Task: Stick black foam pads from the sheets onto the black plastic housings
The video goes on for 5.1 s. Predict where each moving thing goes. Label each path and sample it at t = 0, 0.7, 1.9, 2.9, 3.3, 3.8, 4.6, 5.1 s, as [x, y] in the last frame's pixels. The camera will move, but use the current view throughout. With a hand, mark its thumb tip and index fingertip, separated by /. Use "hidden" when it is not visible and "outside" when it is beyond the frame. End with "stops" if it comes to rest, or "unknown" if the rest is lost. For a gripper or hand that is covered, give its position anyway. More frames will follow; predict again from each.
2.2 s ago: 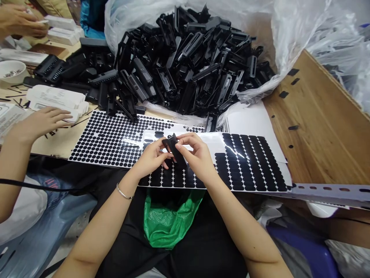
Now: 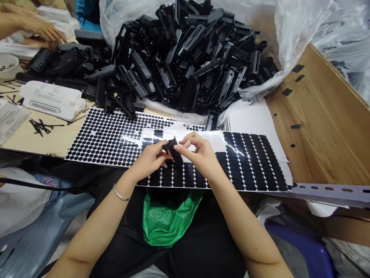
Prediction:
black plastic housing: [173, 151] [177, 152] [167, 142] [155, 134] [159, 131] [158, 133] [159, 134] [156, 133]
round black foam pad: hidden hidden hidden [185, 124] [177, 124] [166, 132] [164, 135] hidden
left hand: [170, 155]/[174, 151] [178, 156]/[176, 145] [157, 130]/[155, 134] [158, 134]/[148, 130] [163, 134]/[154, 128] [166, 138]/[158, 134] [166, 138]/[156, 135] [163, 137]/[155, 135]
right hand: [172, 145]/[184, 153] [173, 143]/[183, 145] [191, 131]/[185, 130] [185, 125]/[182, 126] [177, 124]/[178, 127] [166, 132]/[167, 137] [166, 134]/[165, 137] [171, 141]/[157, 138]

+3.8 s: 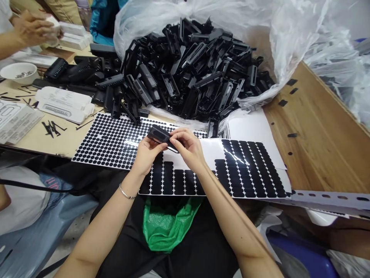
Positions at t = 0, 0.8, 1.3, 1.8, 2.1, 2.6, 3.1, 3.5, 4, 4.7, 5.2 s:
black plastic housing: [162, 137] [163, 139] [160, 138] [169, 142] [180, 164] hidden hidden hidden hidden hidden hidden
black plastic housing: hidden hidden hidden hidden [191, 104] [185, 109] [153, 136] [160, 138] [170, 144] [167, 142] [167, 143]
round black foam pad: hidden hidden hidden hidden hidden [189, 133] [189, 133] [188, 133] [180, 140] [172, 141] [172, 141]
left hand: [170, 143]/[161, 139] [169, 143]/[160, 139] [167, 142]/[159, 139] [171, 147]/[164, 139] [184, 180]/[186, 164] [184, 179]/[188, 166] [153, 133]/[152, 132] [161, 136]/[160, 136] [172, 142]/[170, 140] [170, 141]/[167, 142] [170, 143]/[167, 142]
right hand: [170, 137]/[170, 141] [170, 138]/[169, 141] [174, 145]/[161, 142] [180, 132]/[176, 131] [183, 122]/[182, 116] [191, 110]/[191, 105] [191, 134]/[189, 135] [189, 135]/[188, 137] [181, 137]/[182, 140] [173, 140]/[174, 145] [175, 141]/[174, 145]

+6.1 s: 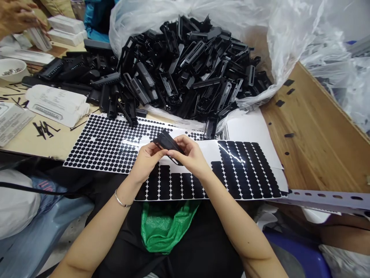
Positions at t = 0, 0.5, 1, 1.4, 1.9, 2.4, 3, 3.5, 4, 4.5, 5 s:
black plastic housing: [170, 146] [155, 138] [160, 142] [167, 153] [173, 161] [172, 162] [172, 161] [171, 161] stops
oblong black foam pad: hidden hidden hidden [187, 141] [176, 150] [176, 151] [175, 150] stops
left hand: [172, 149]/[168, 147] [152, 134]/[152, 133] [156, 135]/[155, 134] [169, 146]/[166, 139] [176, 157]/[175, 149] [176, 160]/[175, 153] [177, 160]/[174, 152] stops
right hand: [165, 150]/[175, 144] [164, 168]/[163, 166] [166, 160]/[166, 158] [187, 140]/[185, 140] [177, 148]/[179, 153] [178, 150]/[180, 153] [175, 148]/[178, 152] [174, 148]/[177, 152] [174, 148]/[177, 153] stops

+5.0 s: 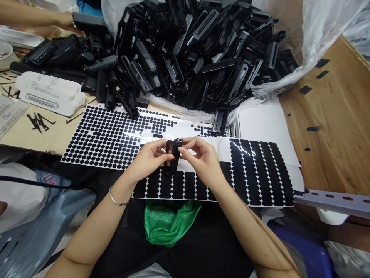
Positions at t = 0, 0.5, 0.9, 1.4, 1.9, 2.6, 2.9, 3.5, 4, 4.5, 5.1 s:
black plastic housing: [172, 157] [171, 162] [168, 162] [175, 191] hidden hidden hidden hidden hidden hidden hidden
black plastic housing: [220, 120] [220, 120] [220, 120] [220, 120] [219, 123] [168, 139] [167, 142] [166, 141] stops
round black foam pad: hidden hidden hidden hidden hidden [196, 129] [195, 130] [174, 141] [174, 142] stops
left hand: [180, 156]/[176, 150] [176, 157]/[176, 148] [172, 155]/[172, 146] [184, 202]/[177, 186] [178, 209]/[171, 195] [174, 144]/[169, 139] [173, 148]/[169, 139] [173, 149]/[165, 139] stops
right hand: [177, 146]/[185, 152] [170, 139]/[172, 138] [164, 154]/[161, 132] [190, 135]/[186, 133] [212, 130]/[221, 114] [196, 129]/[193, 129] [197, 130]/[194, 132] [174, 140]/[175, 144] stops

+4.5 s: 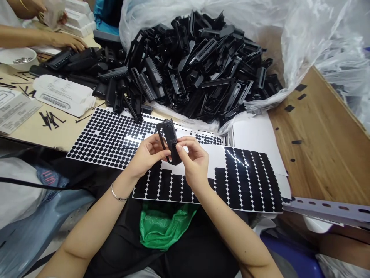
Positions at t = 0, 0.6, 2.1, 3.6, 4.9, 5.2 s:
black plastic housing: [169, 142] [168, 142] [143, 129] [158, 140] [172, 153] [172, 153]
oblong black foam pad: hidden hidden hidden [164, 163] [176, 140] [176, 140]
left hand: [175, 151]/[167, 143] [174, 151]/[166, 144] [143, 123]/[147, 123] [164, 139]/[160, 140] [175, 156]/[174, 151] [177, 157]/[175, 152]
right hand: [176, 144]/[177, 148] [175, 145]/[176, 149] [171, 172]/[168, 174] [164, 168]/[164, 170] [178, 139]/[177, 144] [176, 138]/[176, 143]

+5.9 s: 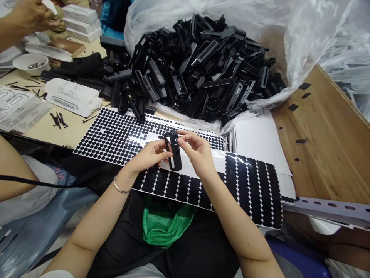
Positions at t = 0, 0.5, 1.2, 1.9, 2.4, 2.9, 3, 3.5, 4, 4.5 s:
black plastic housing: [173, 151] [173, 152] [170, 150] [171, 146] [177, 162] [177, 161] [184, 153] hidden hidden hidden
black plastic housing: hidden hidden hidden hidden hidden hidden hidden [198, 103] [198, 103] [174, 140]
left hand: [178, 154]/[178, 149] [178, 153]/[179, 149] [167, 154]/[171, 156] [175, 151]/[174, 149] [177, 167]/[172, 164] [179, 165]/[175, 165] [172, 147]/[170, 151] [169, 153]/[171, 146] [167, 160]/[173, 148] [176, 151]/[171, 127]
right hand: [176, 137]/[178, 142] [175, 139]/[177, 143] [174, 143]/[180, 150] [168, 168]/[176, 139] [178, 143]/[172, 133] [175, 155]/[173, 135] [188, 149]/[186, 133] [158, 197]/[154, 182] [195, 125]/[192, 111] [184, 131]/[187, 135]

